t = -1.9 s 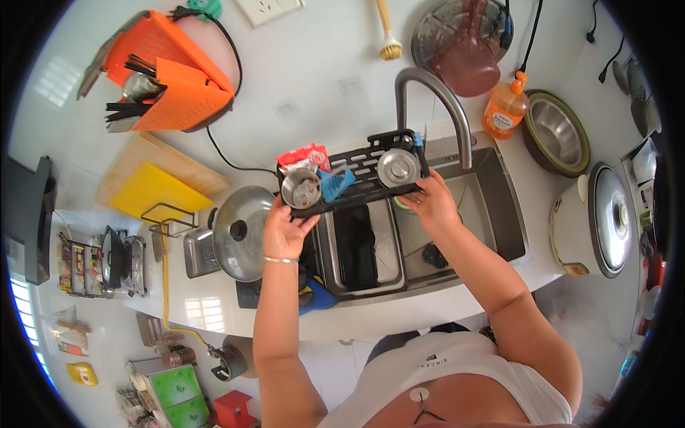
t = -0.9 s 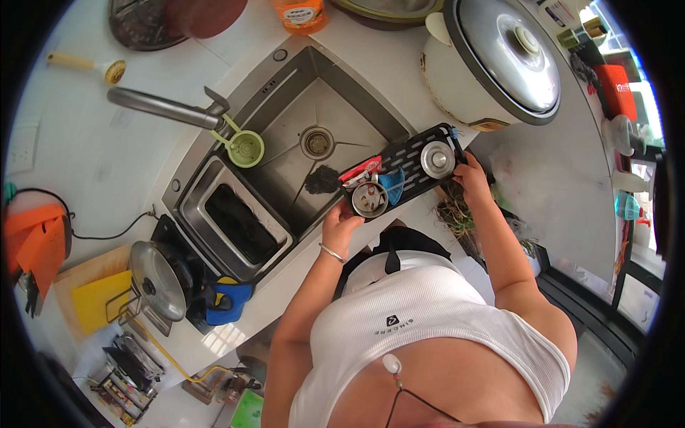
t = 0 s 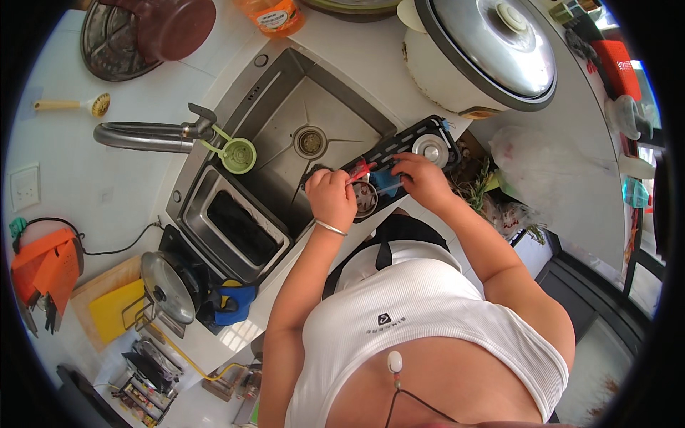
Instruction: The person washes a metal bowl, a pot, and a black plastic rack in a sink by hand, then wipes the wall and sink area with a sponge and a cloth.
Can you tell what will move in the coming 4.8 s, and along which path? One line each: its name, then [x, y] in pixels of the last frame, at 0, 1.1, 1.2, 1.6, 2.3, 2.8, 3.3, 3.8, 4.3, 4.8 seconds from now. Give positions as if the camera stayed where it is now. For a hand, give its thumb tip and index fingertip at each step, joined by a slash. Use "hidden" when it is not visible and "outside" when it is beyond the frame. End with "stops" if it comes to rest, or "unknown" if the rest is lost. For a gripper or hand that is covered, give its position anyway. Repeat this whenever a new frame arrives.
black slotted plastic rack: [394, 158] [394, 158] [394, 158] [394, 158] [394, 158] [388, 175] [381, 181] [386, 179] [391, 181] [386, 193]
small steel cup: [362, 199] [280, 302] [277, 302] [272, 304] [269, 309] stops
red and white packet: [360, 171] [261, 301] [262, 301] [260, 299] [255, 305] stops
small blue scouring pad: [386, 181] [391, 62] [391, 61] [382, 71] stops
round steel drain cover: [430, 151] [430, 151] [430, 151] [430, 151] [423, 151] [433, 115] [412, 158] [407, 166] [399, 98] [396, 104]
left hand: [348, 185]/[346, 179] [267, 310]/[261, 311] [266, 310]/[260, 311] [268, 305]/[251, 307] [335, 211]/[326, 206] [342, 204]/[330, 204] [344, 210]/[332, 211] [346, 209]/[334, 212] [343, 217]/[333, 215] [322, 228]/[315, 227]
right hand: [408, 179]/[397, 171] [400, 63]/[404, 57] [396, 66]/[401, 55] [405, 91]/[400, 85] [420, 168]/[419, 133] [424, 131]/[430, 94] [407, 173]/[410, 142] [410, 182]/[409, 146] [396, 118]/[395, 76] [355, 134]/[345, 114]

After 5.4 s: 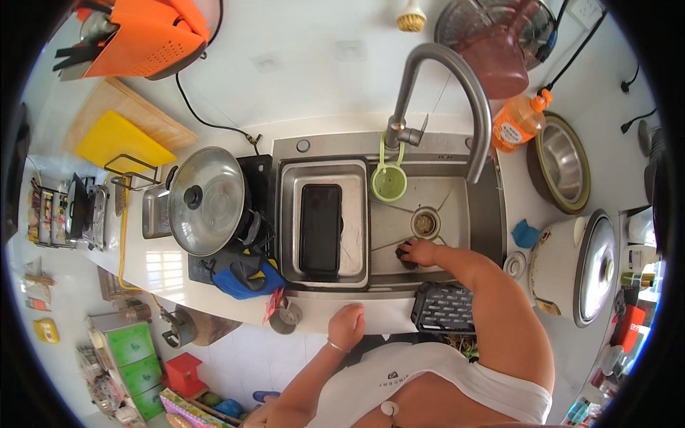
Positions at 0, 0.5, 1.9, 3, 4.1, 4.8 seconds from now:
steel wool scrubber: [408, 254] [330, 111] [326, 55] [295, 63] [285, 104] [363, 83]
right hand: [416, 260]/[406, 257] [351, 131]/[330, 103] [336, 69]/[329, 66] [309, 73]/[297, 70] [298, 99]/[302, 92] [353, 96]/[364, 98]

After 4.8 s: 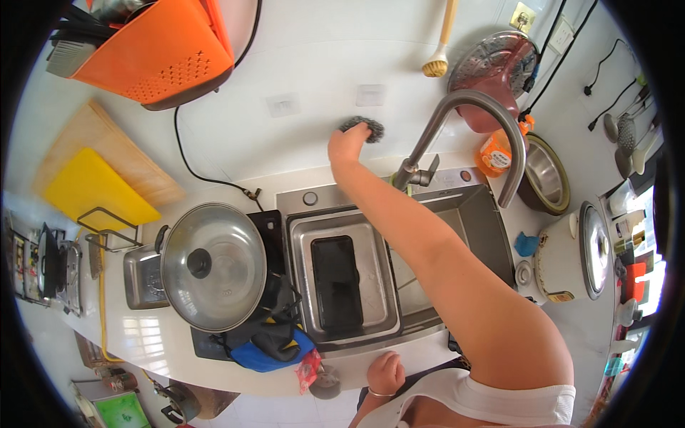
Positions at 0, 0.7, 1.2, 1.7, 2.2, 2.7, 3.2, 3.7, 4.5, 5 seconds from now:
steel wool scrubber: [363, 129] [244, 131] [348, 234] [367, 301] stops
yellow and dark grey cloth: [273, 333] [273, 333] [273, 333] [273, 333] [273, 332] [245, 323] [345, 209] [401, 108] [322, 151] [251, 141]
blue cloth with black trim: [271, 355] [271, 355] [271, 355] [271, 355] [271, 355] [286, 342] [275, 344] stops
left hand: [398, 362]/[398, 355] [401, 361]/[400, 354] [402, 360]/[401, 353] [401, 356]/[401, 351] [396, 395]/[399, 392] [267, 354]/[259, 345] [254, 367]/[248, 357] [229, 371]/[213, 371] [237, 368]/[216, 368] [237, 367]/[216, 369]
right hand: [355, 143]/[364, 144] [257, 129]/[259, 123] [351, 246]/[349, 232] [336, 331]/[322, 328] [272, 330]/[268, 329] [227, 322]/[224, 313] [372, 192]/[342, 198] [381, 114]/[382, 98] [328, 159]/[319, 148] [271, 151]/[261, 144]

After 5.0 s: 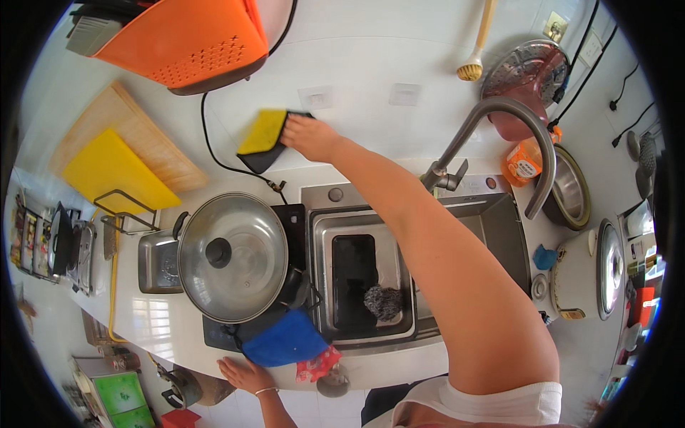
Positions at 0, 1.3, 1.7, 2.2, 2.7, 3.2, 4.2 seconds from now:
yellow and dark grey cloth: [269, 138] [402, 88] [324, 59] [264, 112] [348, 173] [393, 170] [388, 159]
right hand: [289, 149]/[279, 141] [400, 82]/[406, 74] [330, 52]/[332, 41] [250, 116]/[245, 112] [353, 175]/[354, 173] [371, 170]/[381, 166] [403, 150]/[404, 150]

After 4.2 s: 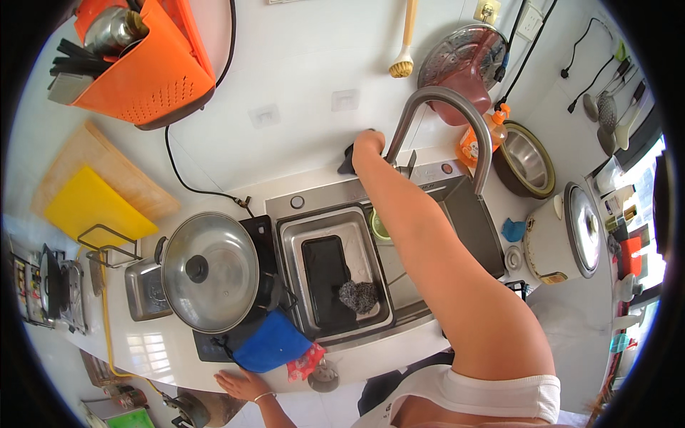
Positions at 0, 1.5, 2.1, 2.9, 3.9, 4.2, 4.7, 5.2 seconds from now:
black slotted plastic rack: [516, 290] [516, 290] [516, 290] [470, 300] [430, 259] [425, 257] [435, 254] [434, 250]
steel wool scrubber: [360, 296] [360, 296] [360, 296] [360, 296] [360, 296] [348, 295] [350, 290] [418, 244]
yellow and dark grey cloth: [352, 158] [352, 180] [360, 188] stops
left hand: [238, 366]/[219, 371] [238, 363]/[218, 368] [308, 423]/[311, 422] [433, 312]/[423, 299] [418, 270]/[402, 273] [415, 271]/[391, 278] [409, 270]/[404, 265] [399, 256]/[397, 256]
right hand: [365, 147]/[366, 148] [355, 191]/[350, 186] [524, 265]/[521, 257] [502, 293]/[497, 283] [441, 212]/[433, 197] [372, 302]/[366, 298] [370, 298]/[364, 287] [419, 254]/[419, 249]

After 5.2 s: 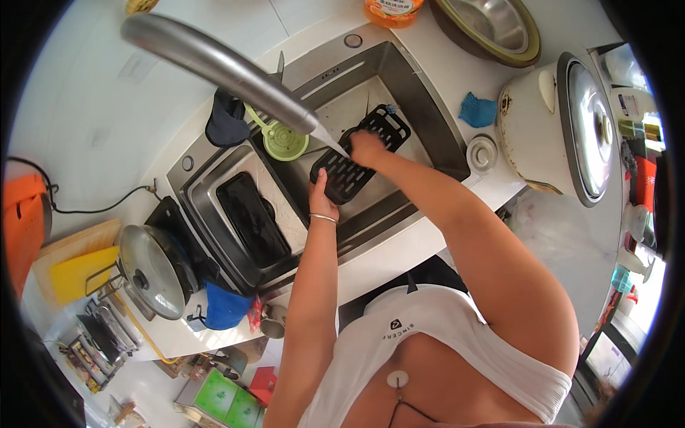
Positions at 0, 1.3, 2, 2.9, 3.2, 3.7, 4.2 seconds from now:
black slotted plastic rack: [359, 155] [356, 162] [350, 173] [352, 176] [349, 172] [363, 155] [340, 188]
steel wool scrubber: [351, 140] [350, 172] [351, 155] [355, 149] [381, 137] [358, 189] hidden
left hand: [320, 170]/[325, 165] [321, 174]/[314, 171] [322, 184]/[314, 190] [333, 199]/[318, 192] [330, 200]/[312, 191] [346, 181]/[322, 163] [332, 224]/[307, 204]
right hand: [354, 154]/[354, 145] [360, 187]/[354, 186] [355, 168]/[353, 160] [357, 177]/[345, 165] [375, 160]/[373, 153] [366, 190]/[355, 185] [417, 171]/[413, 158]

